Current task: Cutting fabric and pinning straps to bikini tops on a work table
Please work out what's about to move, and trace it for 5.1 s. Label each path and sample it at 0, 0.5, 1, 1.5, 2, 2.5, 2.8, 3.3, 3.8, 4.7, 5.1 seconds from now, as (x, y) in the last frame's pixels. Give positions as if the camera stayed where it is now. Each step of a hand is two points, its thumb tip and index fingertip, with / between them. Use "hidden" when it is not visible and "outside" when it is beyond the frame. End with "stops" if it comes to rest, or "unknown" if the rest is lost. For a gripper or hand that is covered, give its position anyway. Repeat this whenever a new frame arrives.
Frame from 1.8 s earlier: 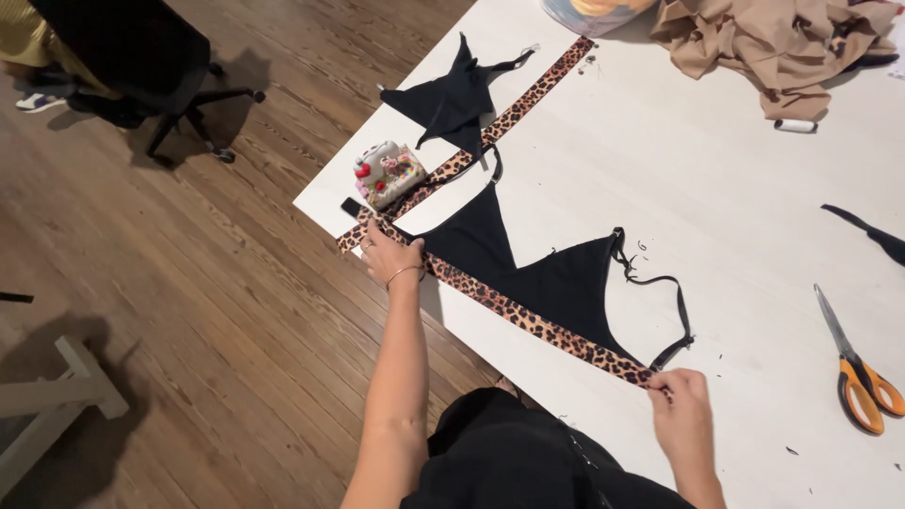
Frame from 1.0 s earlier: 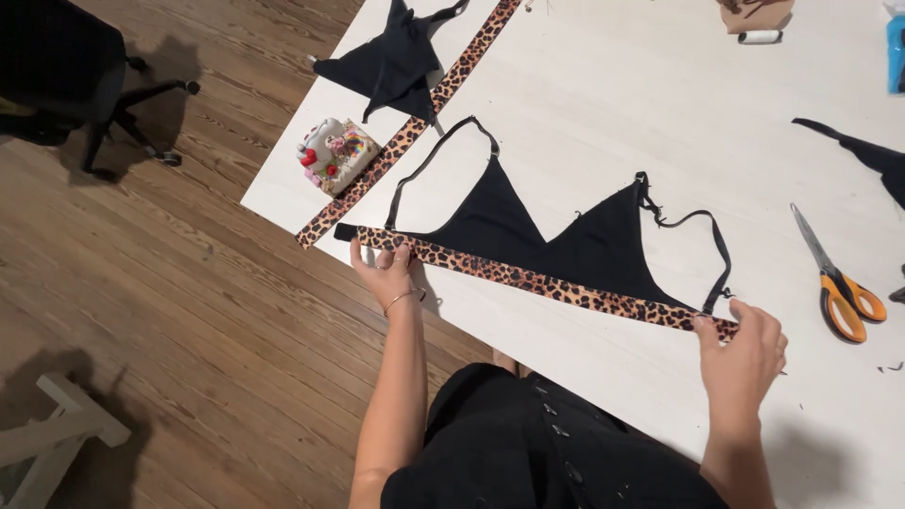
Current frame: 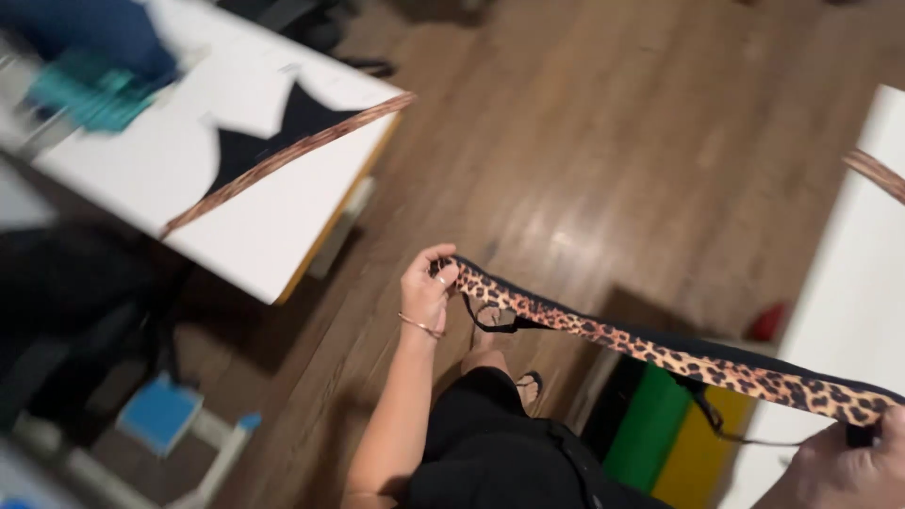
black bikini top with leopard band: (648, 346) (318, 173) (281, 124) (314, 152) (324, 164) (319, 159) (329, 163) (320, 151) stops
left hand: (457, 267)/(451, 251) (251, 223)/(223, 221) (246, 202)/(235, 200) (292, 226)/(280, 222) (285, 241)/(283, 238) (296, 220)/(288, 219) (303, 226)/(294, 225) (292, 210)/(284, 217) (292, 209)/(285, 210) stops
right hand: (874, 409)/(872, 397) (507, 131)/(515, 120) (431, 106)/(442, 91) (426, 160)/(426, 135) (434, 165)/(431, 165) (425, 160)/(424, 149) (435, 159)/(433, 154) (428, 151)/(425, 147) (422, 152)/(425, 145) (354, 174)/(343, 171) (348, 212)/(342, 186)

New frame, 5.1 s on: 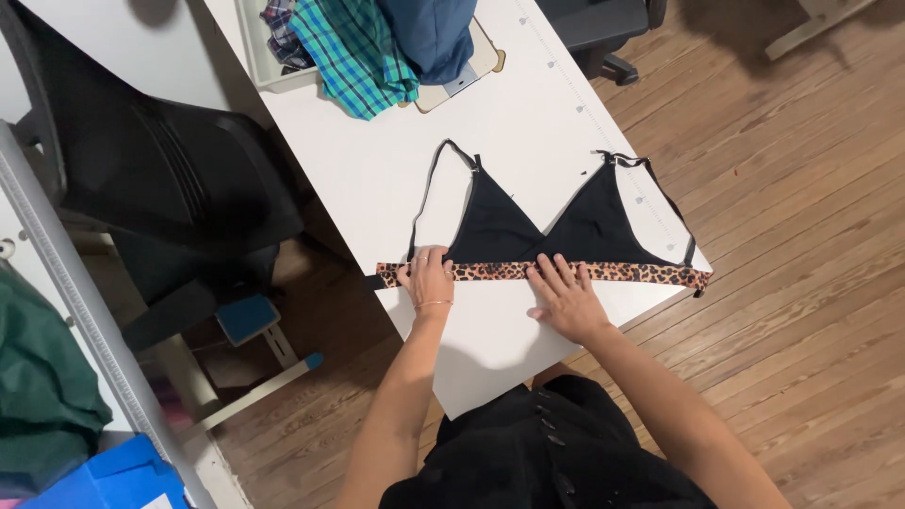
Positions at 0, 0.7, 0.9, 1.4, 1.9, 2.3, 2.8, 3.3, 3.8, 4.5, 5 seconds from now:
black bikini top with leopard band: (543, 253) (547, 264) (556, 275) (472, 354) hidden hidden hidden hidden hidden hidden hidden
left hand: (452, 260)/(446, 251) (442, 258)/(431, 244) (485, 284)/(486, 268) outside outside outside outside outside outside outside outside
right hand: (527, 312)/(528, 268) (564, 373)/(569, 341) (588, 437)/(597, 414) outside outside outside outside outside outside outside outside

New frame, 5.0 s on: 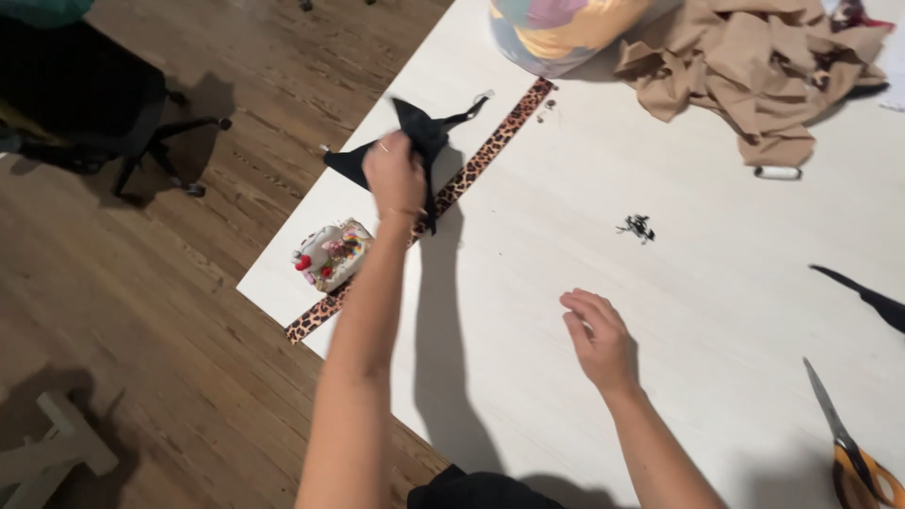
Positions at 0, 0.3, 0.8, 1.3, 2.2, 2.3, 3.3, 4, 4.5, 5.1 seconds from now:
black triangular fabric piece: (421, 136) (497, 179) (632, 366) (642, 370) (659, 307) (668, 290) (708, 211) (652, 233) stops
black triangular fabric piece: (355, 163) (355, 163) (355, 163) (355, 163) (530, 193) (557, 228) (604, 163) (581, 166) stops
pinned black two-cup bikini top: (884, 304) (884, 304) (884, 304) (884, 304) (884, 304) (884, 304) outside (607, 332) (618, 431) (648, 482)
left hand: (414, 155)/(410, 148) (481, 184)/(504, 166) (591, 323)/(627, 327) (477, 275)/(488, 252) (532, 181)/(539, 154) (599, 249)/(617, 226) (670, 241)/(661, 197) (494, 346)/(495, 335) (500, 360)/(513, 335) (603, 439)/(601, 381)
right hand: (565, 315)/(561, 302) (592, 331)/(622, 299) (761, 414)/(742, 401) (669, 466)/(669, 431) (602, 336)/(624, 297) (611, 321)/(628, 285) (863, 325)/(886, 298) (561, 413)/(544, 384) (681, 496)/(706, 453) (664, 500)/(693, 460)

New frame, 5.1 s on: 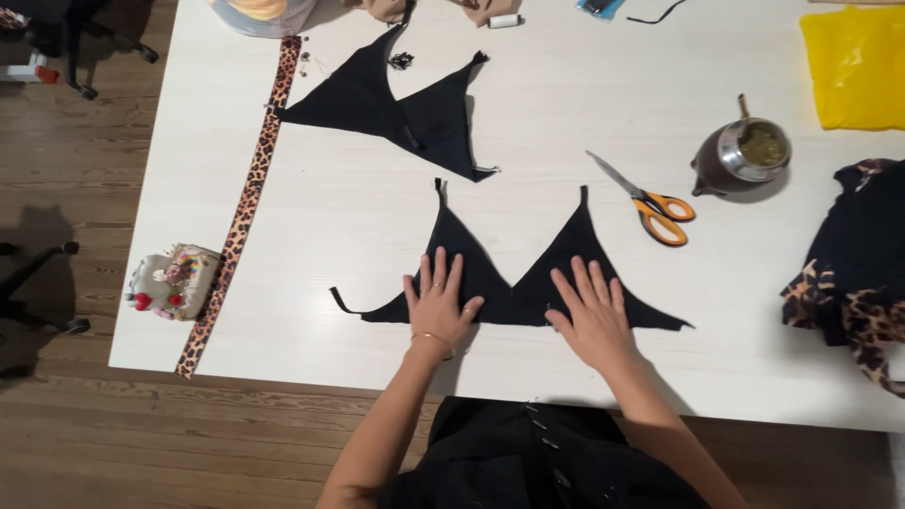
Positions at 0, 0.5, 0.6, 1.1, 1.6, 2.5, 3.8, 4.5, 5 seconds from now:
mate gourd with metal straw: (742, 156) (742, 156) (739, 152) (818, 183) outside (734, 454) (125, 208) (127, 224) (116, 303)
left hand: (482, 299)/(460, 257) (467, 285)/(452, 263) (465, 285)/(453, 263) (460, 288)/(451, 266) (457, 285)/(448, 262) (428, 295)/(427, 283) (178, 455)/(174, 449) (213, 306)/(169, 287) (232, 309)/(208, 303)
right hand: (547, 315)/(553, 273) (709, 182)/(827, 150) (699, 169)/(817, 134) (789, 218)/(895, 131) outside (800, 489)/(745, 427) (109, 245)/(93, 179) (116, 269)/(93, 199) (114, 347)/(80, 284)

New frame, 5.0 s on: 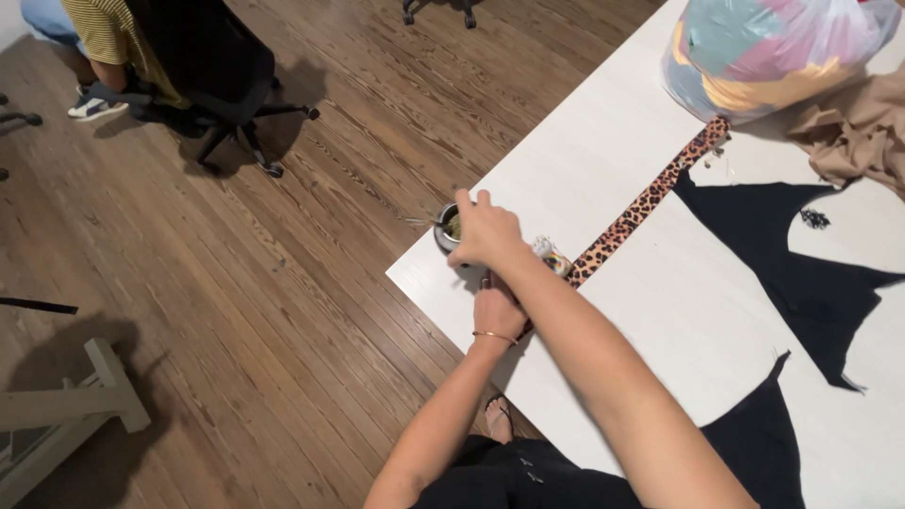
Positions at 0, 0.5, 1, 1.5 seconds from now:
mate gourd with metal straw: (455, 230) (445, 236) (436, 244) (428, 254)
floral pincushion: (550, 257) (528, 260) stops
left hand: (526, 302)/(507, 281) (519, 346)/(507, 333) (515, 335)/(507, 334) (404, 286)/(396, 277)
right hand: (447, 269)/(459, 203) (436, 270)/(455, 208) (419, 277)/(448, 216) (427, 292)/(430, 225)

